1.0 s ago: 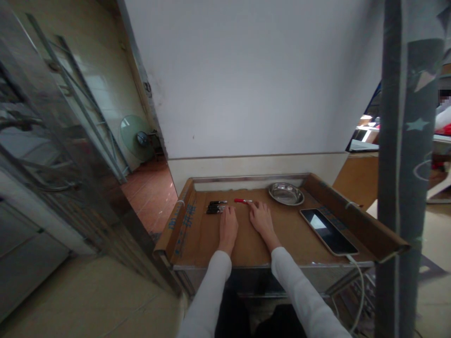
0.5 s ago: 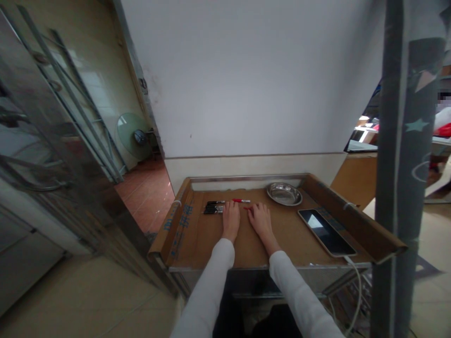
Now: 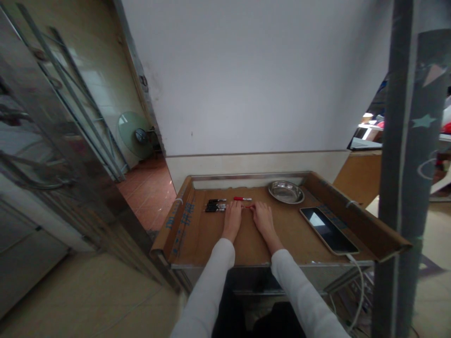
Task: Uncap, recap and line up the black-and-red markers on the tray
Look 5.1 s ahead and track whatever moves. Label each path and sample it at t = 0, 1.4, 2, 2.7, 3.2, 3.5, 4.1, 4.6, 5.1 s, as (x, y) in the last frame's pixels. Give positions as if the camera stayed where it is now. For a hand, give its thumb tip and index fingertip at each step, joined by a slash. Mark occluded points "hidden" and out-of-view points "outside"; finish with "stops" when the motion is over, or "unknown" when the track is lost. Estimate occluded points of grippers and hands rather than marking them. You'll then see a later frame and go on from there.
red marker: (242, 199) (244, 201) (243, 215) (218, 214) stops
left hand: (241, 208)/(242, 207) (245, 208)/(248, 200) (246, 218)/(247, 216) (221, 218)/(222, 214) (235, 220)/(240, 218) (236, 221)/(241, 220) unknown
right hand: (253, 208)/(252, 208) (255, 214)/(254, 215) (255, 216)/(253, 216) (254, 218)/(250, 211) stops

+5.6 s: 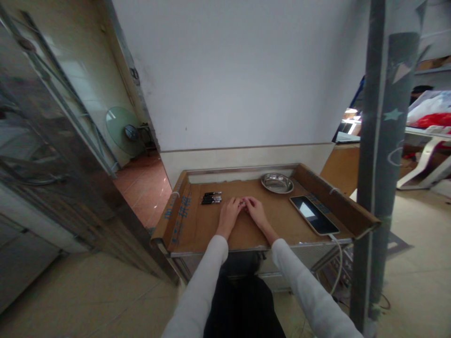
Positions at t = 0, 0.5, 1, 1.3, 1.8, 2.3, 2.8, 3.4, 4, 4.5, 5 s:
red marker: (240, 202) (246, 192) (243, 195) (239, 193) stops
black marker: (211, 203) (211, 203) (211, 203) (211, 203) (211, 203) (211, 203) (211, 203) (211, 203) (212, 203) (234, 205) (241, 202)
left hand: (243, 206)/(242, 204) (240, 196)/(241, 190) (236, 193)/(236, 192) (231, 192)/(232, 191) (238, 199)/(240, 200) (230, 199)/(236, 196) (238, 200)/(239, 201) (232, 198)/(234, 198) (213, 206)/(214, 204) (235, 208)/(237, 205) (238, 204)/(240, 199)
right hand: (244, 198)/(241, 201) (253, 193)/(250, 192) (253, 194)/(250, 193) (251, 195)/(250, 193) (244, 201)/(241, 201) (246, 202)/(245, 203) (245, 199)/(243, 199) (248, 197)/(247, 199) (239, 199)/(239, 199) (241, 199)/(237, 199) (246, 201)/(241, 198)

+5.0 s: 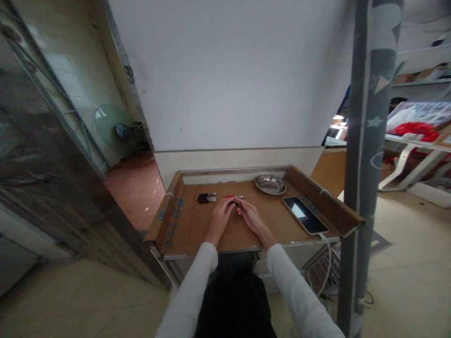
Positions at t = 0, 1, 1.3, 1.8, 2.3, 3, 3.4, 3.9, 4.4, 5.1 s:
black marker: (206, 201) (206, 201) (206, 201) (206, 201) (206, 201) (207, 201) (211, 205) (220, 203) (235, 201) (229, 197)
left hand: (233, 205)/(234, 200) (231, 207)/(234, 206) (227, 202)/(232, 200) (233, 205)/(234, 204) (228, 201)/(229, 200) (206, 207)/(206, 200) (212, 207)/(209, 204) (220, 205)/(221, 203) (233, 203)/(233, 196) (225, 199)/(224, 195)
right hand: (241, 202)/(236, 199) (243, 201)/(242, 201) (235, 207)/(231, 205) (240, 204)/(238, 204) (243, 200)/(243, 200) (234, 199)/(234, 201) (239, 202)/(236, 202) (237, 201)/(232, 200) (239, 202)/(236, 200) (246, 200)/(245, 198)

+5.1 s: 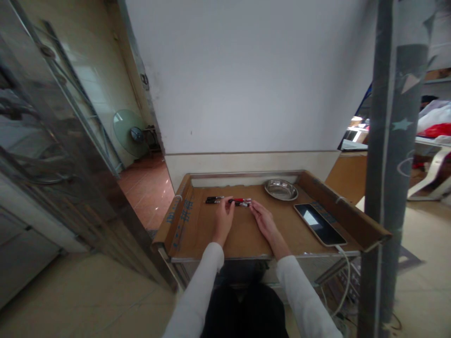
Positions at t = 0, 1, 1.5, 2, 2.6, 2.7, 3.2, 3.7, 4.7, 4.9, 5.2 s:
black marker: (237, 201) (245, 210) (244, 207) stops
black marker: (214, 202) (214, 202) (214, 202) (214, 202) (214, 205) (214, 207) (221, 206) (245, 205) (244, 210) stops
left hand: (233, 203)/(232, 199) (240, 212)/(245, 210) (240, 208)/(243, 208) (234, 206)/(238, 205) (214, 209)/(215, 205) (214, 209)/(214, 207) (222, 208)/(223, 206) (242, 207)/(242, 200) (238, 211)/(238, 209) (236, 212)/(238, 209) (226, 224)/(234, 215)
right hand: (254, 205)/(254, 202) (248, 212)/(245, 210) (255, 209)/(249, 208) (255, 209)/(251, 209) (244, 212)/(243, 210) (240, 216)/(240, 214) (247, 203)/(244, 202) (250, 208)/(246, 205) (258, 205)/(260, 203) (253, 206)/(255, 205) (246, 210)/(248, 208)

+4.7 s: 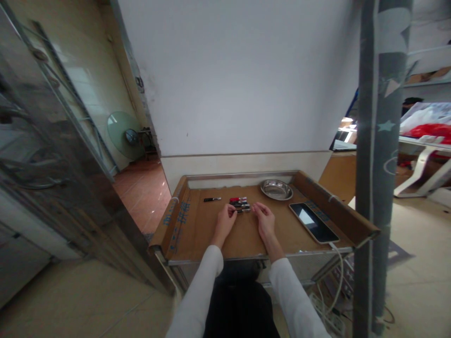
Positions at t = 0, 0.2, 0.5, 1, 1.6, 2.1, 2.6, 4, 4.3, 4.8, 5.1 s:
black marker: (212, 199) (212, 199) (212, 199) (212, 199) (212, 199) (212, 199) (212, 199) (240, 207) (238, 208) (239, 211) (236, 206)
left hand: (235, 212)/(235, 210) (233, 213)/(235, 210) (224, 225)/(231, 216) (233, 218)/(235, 219) (241, 222)/(243, 219) (236, 211)/(239, 209) (221, 205)/(221, 196) (236, 212)/(239, 206) (237, 213)/(238, 206) (237, 214)/(240, 208) (232, 211)/(234, 205)
right hand: (255, 206)/(257, 204) (250, 207)/(252, 205) (243, 210)/(245, 209) (243, 216)/(241, 214) (249, 215)/(246, 213) (251, 212)/(243, 209) (257, 209)/(252, 208) (249, 212)/(246, 207) stops

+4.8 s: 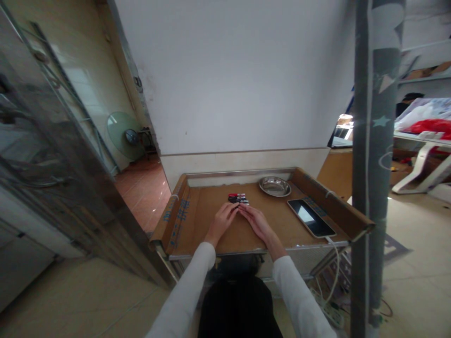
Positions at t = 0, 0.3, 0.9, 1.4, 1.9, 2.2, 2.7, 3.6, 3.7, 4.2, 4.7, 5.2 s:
left hand: (236, 211)/(239, 205) (230, 207)/(232, 201) (237, 210)/(240, 206) (225, 202)/(225, 199) (234, 212)/(237, 210) (233, 211)/(238, 209) (235, 211)/(237, 209) (217, 208)/(220, 205) (217, 208)/(221, 205) (220, 211)/(225, 208) (235, 216)/(236, 216) (234, 211)/(237, 211)
right hand: (247, 208)/(243, 205) (246, 207)/(243, 205) (247, 208)/(243, 206) (247, 207)/(244, 206) (245, 209)/(241, 203) (244, 216)/(242, 210) (250, 212)/(249, 210) (257, 211)/(253, 208) (256, 211)/(253, 209) (253, 211)/(248, 208) (248, 214)/(244, 211) (251, 213)/(251, 212)

